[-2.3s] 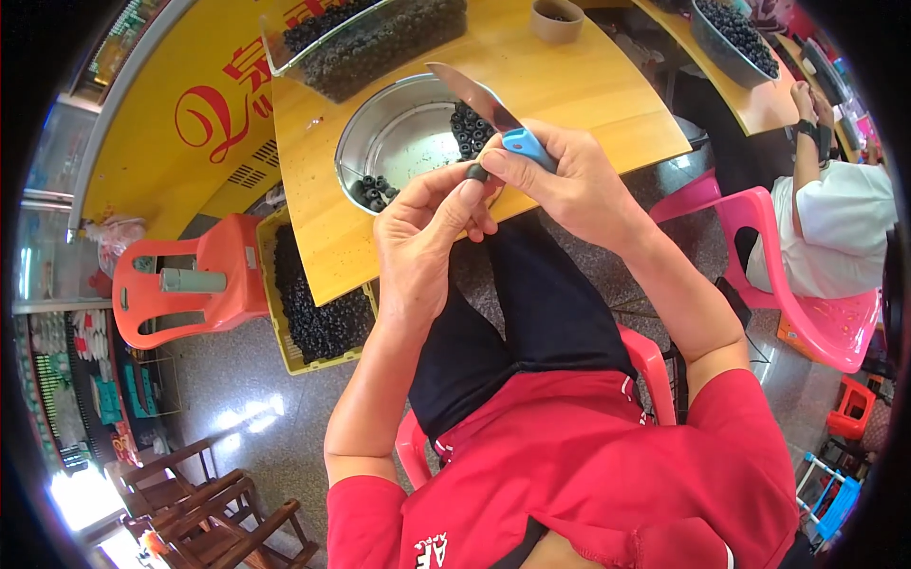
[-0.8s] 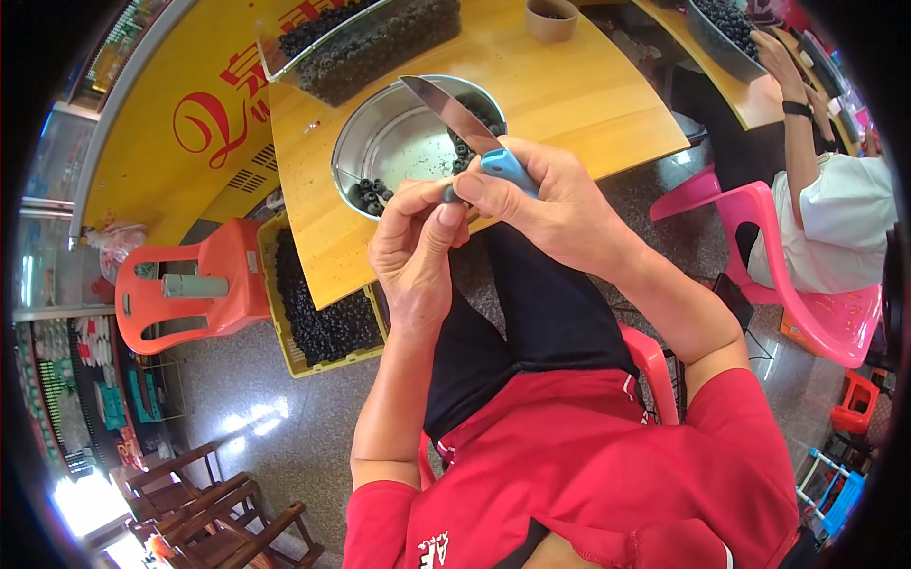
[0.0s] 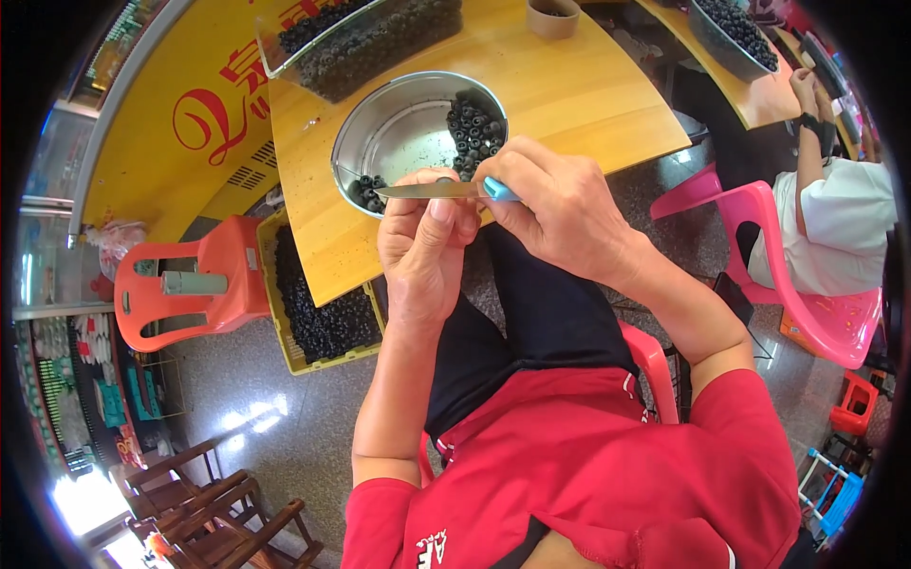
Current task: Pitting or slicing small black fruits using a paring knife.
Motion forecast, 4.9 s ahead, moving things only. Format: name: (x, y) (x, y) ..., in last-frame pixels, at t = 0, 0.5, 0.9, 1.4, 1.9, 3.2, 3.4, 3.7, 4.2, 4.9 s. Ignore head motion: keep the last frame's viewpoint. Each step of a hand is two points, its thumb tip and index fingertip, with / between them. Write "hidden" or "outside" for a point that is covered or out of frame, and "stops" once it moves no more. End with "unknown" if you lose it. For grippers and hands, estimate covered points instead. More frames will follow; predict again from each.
blue-handled paring knife: (463, 189) (459, 186) (452, 153) (416, 248) (425, 247) (398, 193) (401, 181) (424, 158) (554, 87) (539, 103)
small black fruit: (444, 184) (441, 197) (438, 209) (408, 267) (408, 242) (387, 178) (387, 187) (388, 199) hidden hidden
left hand: (441, 199)/(444, 172) (441, 209)/(437, 186) (443, 221)/(433, 203) (411, 279)/(404, 260) (408, 259)/(398, 236) (386, 200)/(372, 174) (392, 200)/(380, 175) (381, 214)/(368, 194) (285, 304)/(278, 300) (359, 174)/(368, 173)
right hand: (498, 196)/(495, 177) (499, 187)/(495, 168) (454, 205)/(462, 210) (438, 260)/(445, 249) (473, 239)/(459, 223) (452, 187)/(435, 164) (455, 180)/(440, 157) (461, 162)/(449, 144) (548, 99)/(551, 101) (541, 110)/(549, 108)

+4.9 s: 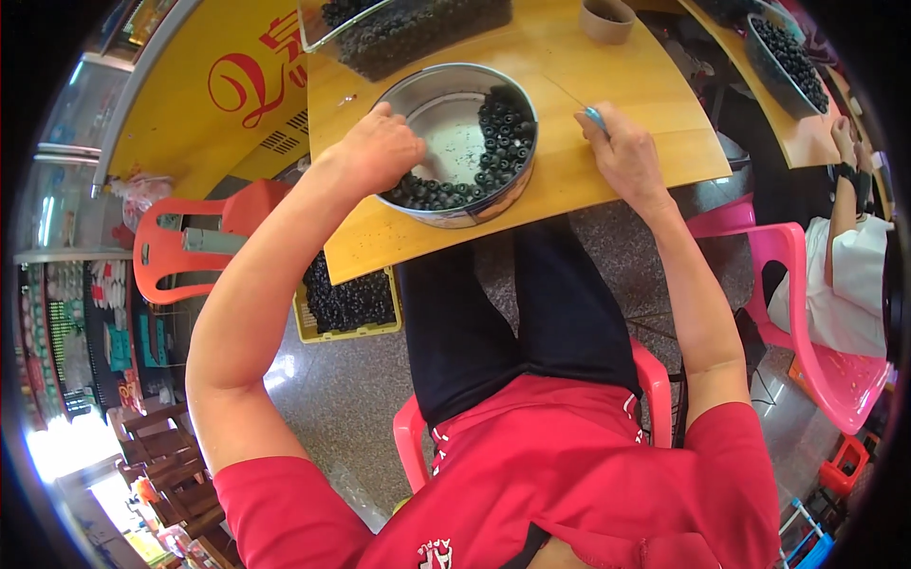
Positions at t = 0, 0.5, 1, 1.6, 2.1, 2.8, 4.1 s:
blue-handled paring knife: (582, 108) (599, 97) (514, 94) (507, 111) (510, 113) (480, 185) (614, 80)
small black fruit: hidden (458, 124) (462, 153) (465, 164) (468, 170) (457, 178) (309, 252)
left hand: (391, 157)/(400, 156) (457, 137)/(465, 117) (474, 167)/(468, 114) (467, 183)/(458, 165) (472, 189)/(462, 170) (456, 193)/(452, 172) (309, 256)/(307, 252)
right hand: (583, 117)/(591, 114) (589, 113)/(594, 113) (475, 155)/(481, 145) (482, 145)/(479, 160) (484, 155)/(485, 165) (512, 192)/(514, 174) (589, 111)/(583, 120)

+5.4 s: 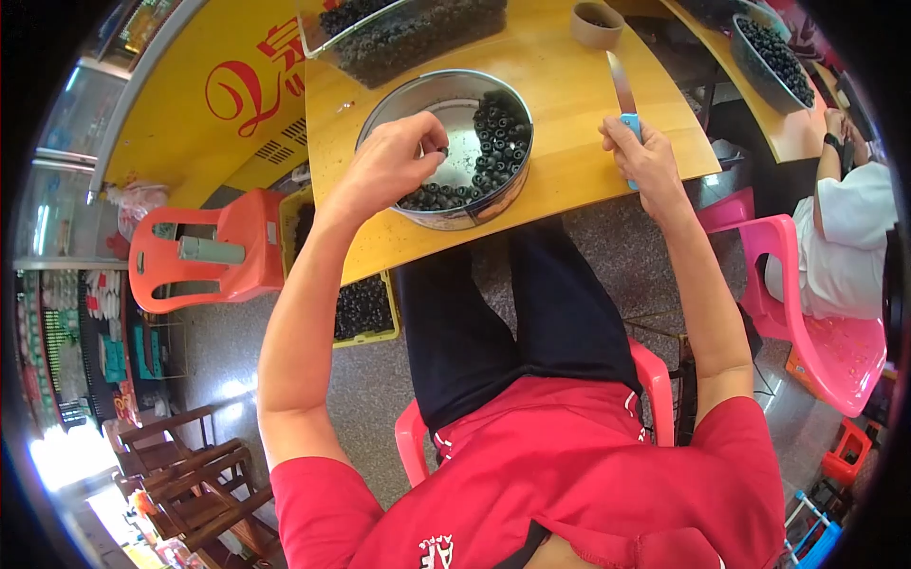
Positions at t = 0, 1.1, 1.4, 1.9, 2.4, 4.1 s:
blue-handled paring knife: (628, 110) (549, 104) (515, 98) (512, 109) (512, 111) (494, 127)
small black fruit: (441, 151) (480, 141) (474, 148) (462, 162) (456, 180) (457, 199)
left hand: (437, 160)/(434, 147) (478, 156)/(474, 133) (484, 171)/(472, 130) (468, 181)/(454, 158) (452, 193)/(453, 175) (458, 212)/(457, 195)
right hand: (608, 121)/(604, 132) (531, 135)/(517, 141) (481, 144)/(475, 145) (484, 153)/(479, 156) (475, 162)/(475, 161) (473, 190)/(469, 185)

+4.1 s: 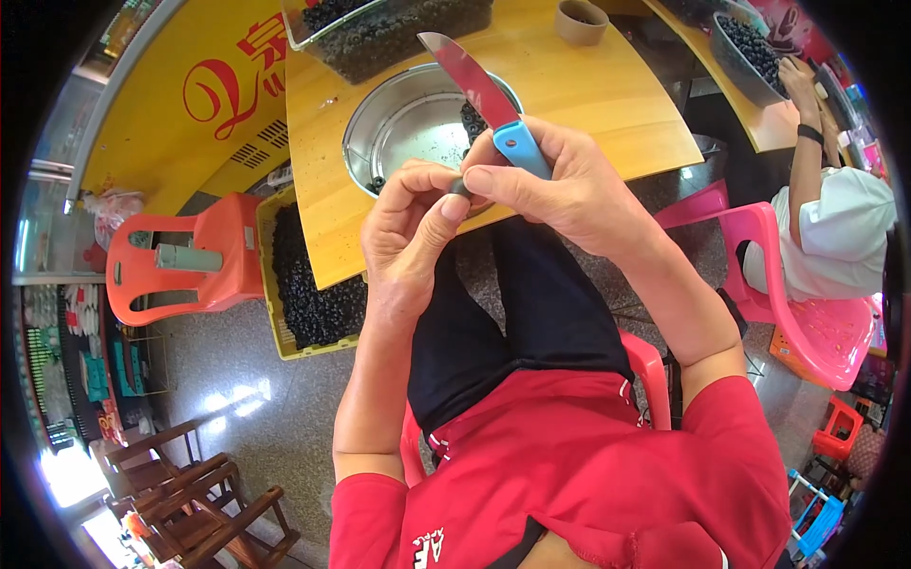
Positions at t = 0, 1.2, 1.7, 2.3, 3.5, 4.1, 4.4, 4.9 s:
blue-handled paring knife: (500, 114) (475, 201) (479, 202) (584, 82) (612, 78) (634, 79) stops
small black fruit: (460, 186) (460, 190) (462, 191) (272, 244) hidden hidden hidden hidden
left hand: (460, 201)/(459, 184) (461, 210)/(454, 189) (458, 209)/(452, 184) (278, 254)/(277, 245) (313, 198)/(312, 180) (311, 186)/(313, 172) (297, 200)/(298, 189) (324, 210)/(324, 200)
right hand: (480, 175)/(472, 172) (512, 205)/(509, 186) (527, 206)/(517, 180) (573, 102)/(572, 103) (599, 87)/(593, 95) (618, 82)/(604, 90) (618, 85)/(605, 95) unknown

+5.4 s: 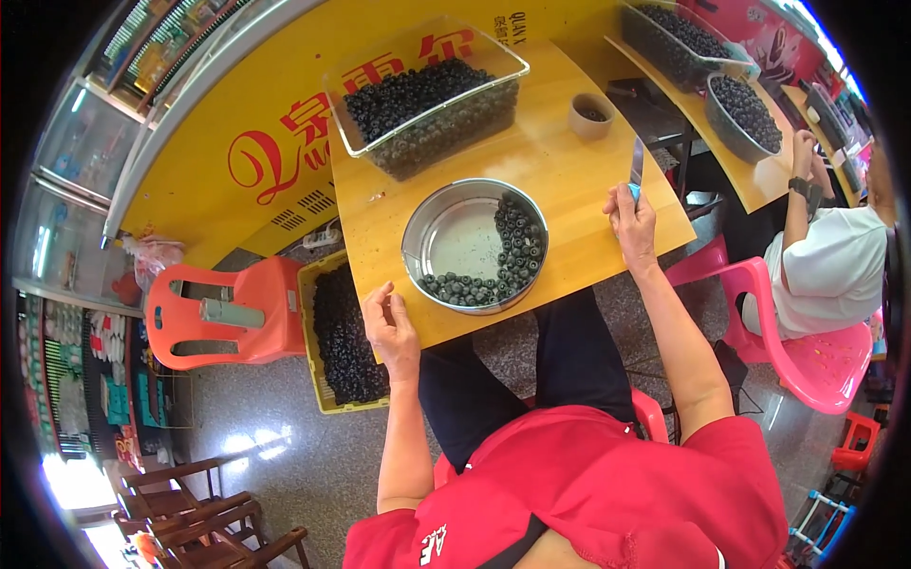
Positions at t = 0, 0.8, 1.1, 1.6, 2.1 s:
left hand: (394, 296)/(389, 286) (438, 245)/(438, 234) (468, 230)/(464, 216) (467, 225)/(474, 208) (486, 244)/(494, 233)

